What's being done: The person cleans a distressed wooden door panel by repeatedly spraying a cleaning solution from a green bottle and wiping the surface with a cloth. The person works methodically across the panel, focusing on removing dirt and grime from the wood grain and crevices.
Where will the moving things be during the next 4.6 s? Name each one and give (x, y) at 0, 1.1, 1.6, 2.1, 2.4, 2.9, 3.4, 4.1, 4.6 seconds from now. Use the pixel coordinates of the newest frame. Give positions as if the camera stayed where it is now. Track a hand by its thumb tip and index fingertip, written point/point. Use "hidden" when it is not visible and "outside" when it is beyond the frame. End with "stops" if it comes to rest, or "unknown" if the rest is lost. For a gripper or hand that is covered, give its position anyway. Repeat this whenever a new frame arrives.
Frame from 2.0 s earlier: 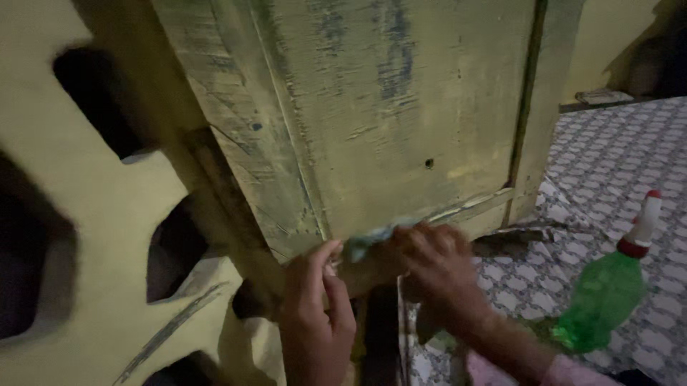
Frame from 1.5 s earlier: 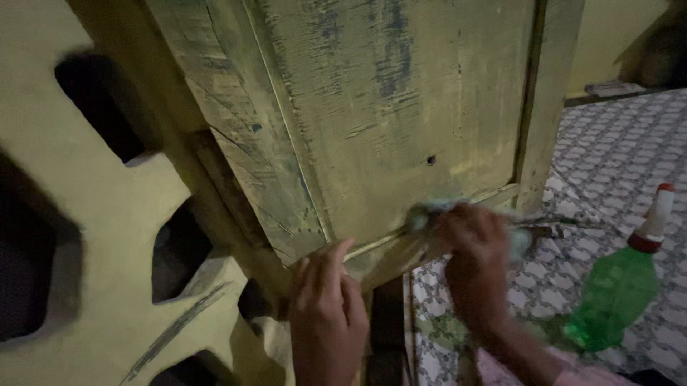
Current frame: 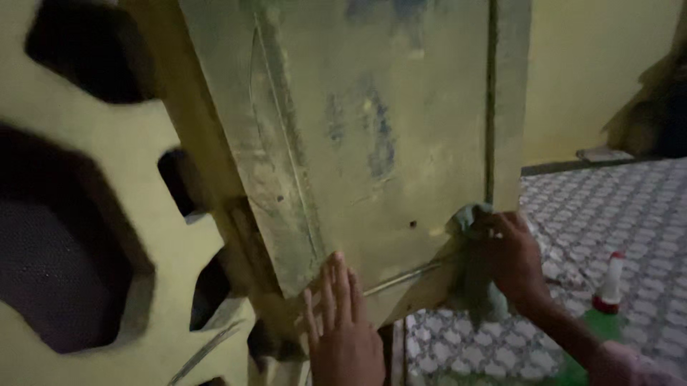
light blue-green cloth: (477, 257) (479, 257) (476, 211) (421, 262) (493, 245) (395, 268) (473, 248) (491, 240) (396, 279)
left hand: (370, 321)/(349, 265) (417, 287)/(393, 189) (418, 283)/(389, 190) (407, 300)/(381, 195) (398, 287)/(382, 195) (377, 293)/(377, 197) (388, 296)/(374, 197) (384, 301)/(370, 201) (383, 288)/(369, 201)
right hand: (485, 238)/(480, 224) (489, 244)/(493, 235) (481, 223)/(487, 198) (438, 297)/(423, 278) (500, 241)/(502, 231) (402, 303)/(395, 284) (454, 284)/(455, 258) (466, 283)/(485, 245) (416, 331)/(398, 299)

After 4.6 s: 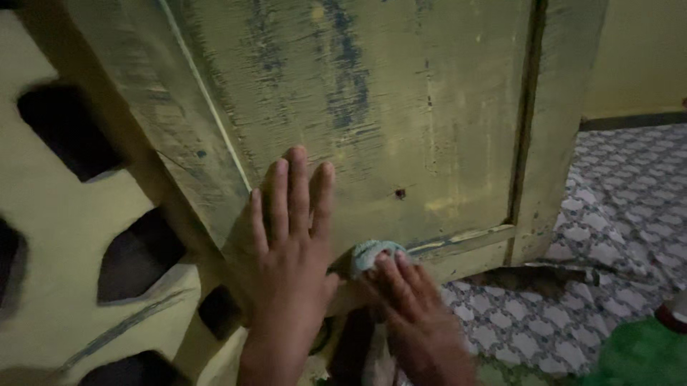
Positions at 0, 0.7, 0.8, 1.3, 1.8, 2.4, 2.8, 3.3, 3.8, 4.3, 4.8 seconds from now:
light blue-green cloth: (376, 257) (442, 239) (442, 241) (504, 200) (491, 215) (495, 226) (478, 163) (509, 164) outside outside outside
green spray bottle: (646, 352) (646, 352) (646, 352) (646, 352) (646, 352) (646, 352) (646, 352) (646, 352) (646, 352) (646, 352) outside
left hand: (344, 271)/(322, 161) (421, 273)/(403, 174) (417, 271)/(405, 176) (418, 262)/(387, 179) (421, 270)/(394, 188) (403, 270)/(393, 184) (413, 277)/(394, 187) (451, 266)/(440, 180) (630, 306)/(625, 263) outside outside
right hand: (392, 321)/(372, 283) (434, 292)/(443, 255) (452, 295)/(448, 253) (461, 245)/(477, 206) (482, 262)/(486, 221) (489, 251)/(499, 204) (430, 204)/(464, 138) (453, 228)/(497, 146) outside outside outside

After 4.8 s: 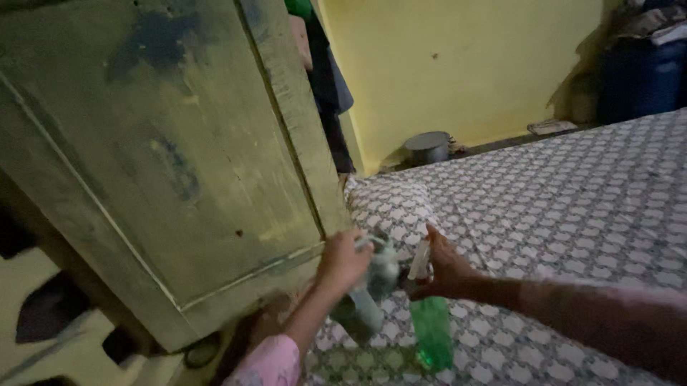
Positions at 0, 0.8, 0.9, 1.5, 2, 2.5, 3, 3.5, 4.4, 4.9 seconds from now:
light blue-green cloth: (371, 281) (357, 318) (349, 317) (332, 286) (323, 293) (320, 283) (339, 282) (339, 285) (328, 285) (332, 242)
green spray bottle: (430, 316) (439, 316) (448, 320) (405, 334) (386, 348) (384, 351) (403, 295) (376, 279) stops
left hand: (372, 244)/(362, 235) (340, 290)/(333, 292) (328, 285)/(322, 286) (302, 283)/(313, 272) (294, 287)/(306, 277) (289, 280)/(314, 266) (301, 272)/(318, 258) (305, 275)/(320, 262) (305, 249)/(316, 266) (276, 266)/(294, 272)
right hand: (410, 297)/(430, 223) (365, 273)/(359, 256) (363, 270)/(367, 256) (350, 280)/(345, 267) (333, 297)/(328, 283) (341, 303)/(345, 284) (384, 252)/(392, 232) (393, 275)/(420, 231) (332, 280)/(336, 267) (320, 263)/(326, 251)

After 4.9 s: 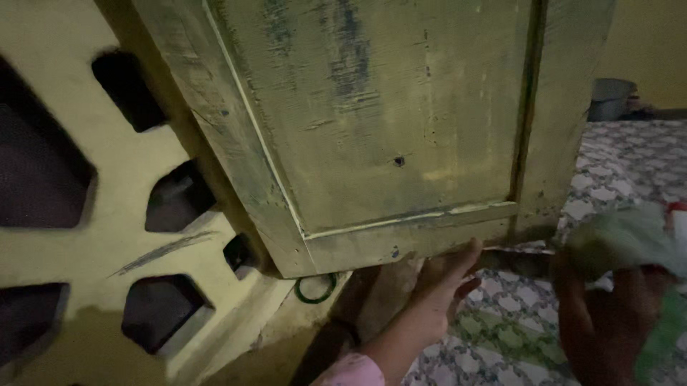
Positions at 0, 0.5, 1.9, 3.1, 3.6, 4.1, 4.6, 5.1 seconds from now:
light blue-green cloth: (617, 241) (497, 243) (511, 260) (508, 265) (389, 262) (464, 231) (536, 240) (570, 311)
left hand: (474, 241)/(479, 251) (434, 247)/(458, 267) (441, 268)/(438, 271) (423, 255)/(411, 297) (488, 329)/(479, 320) (485, 274)/(509, 247) (565, 288)/(592, 241) (546, 282)/(575, 261)
right hand: (568, 267)/(591, 251) (430, 287)/(437, 258) (588, 302)/(568, 285) (554, 306)/(553, 289) (454, 288)/(407, 264) (567, 258)/(542, 223) (617, 137)/(663, 96) (614, 141)/(663, 95)

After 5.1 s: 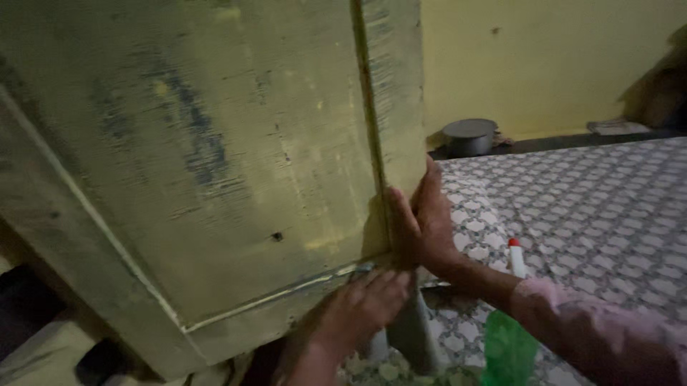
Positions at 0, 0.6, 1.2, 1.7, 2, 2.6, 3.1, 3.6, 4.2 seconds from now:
light blue-green cloth: (406, 322) (430, 286) (439, 289) (421, 244) (434, 276) (428, 299) (387, 308) (401, 297) (401, 290)
left hand: (388, 301)/(405, 279) (428, 275)/(380, 247) (433, 277)/(390, 245) (474, 234)/(411, 213) (443, 258)/(402, 220) (402, 304)/(410, 263) (350, 302)/(365, 268) (377, 290)/(373, 264) (377, 296)/(386, 264)
right hand: (396, 189)/(420, 154) (402, 191)/(427, 156) (408, 205)/(433, 168) (419, 201)/(433, 159) (411, 199)/(427, 162) (415, 194)/(425, 158) (413, 193)/(430, 160) (409, 192)/(417, 158) (407, 187)/(404, 159)

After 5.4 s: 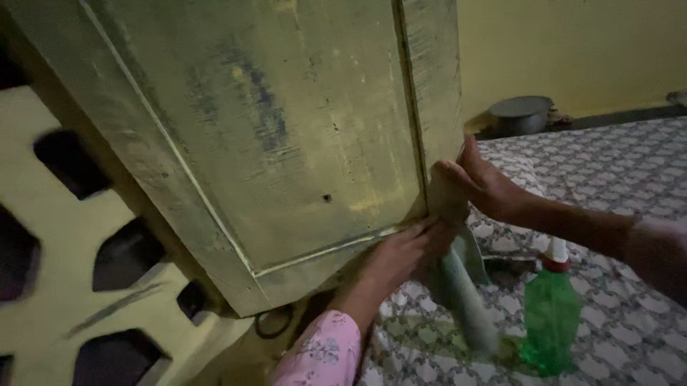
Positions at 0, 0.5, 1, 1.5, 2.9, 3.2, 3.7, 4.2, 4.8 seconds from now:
light blue-green cloth: (459, 277) (418, 275) (346, 263) (227, 309) (184, 279) (192, 304) (191, 310) (172, 293) (175, 287)
left hand: (412, 266)/(423, 242) (379, 280)/(407, 239) (233, 255)/(225, 214) (179, 304)/(157, 243) (141, 313)/(105, 262) (127, 315)/(120, 310) (129, 320)/(132, 322) (114, 318)/(125, 320) (99, 308)/(120, 301)
right hand: (446, 166)/(448, 142) (434, 264)/(428, 236) (356, 297)/(347, 268) (266, 321)/(227, 312) (216, 316)/(186, 293) (226, 324)/(201, 314) (216, 322)/(180, 306) (205, 319)/(164, 302) (191, 315)/(159, 301)

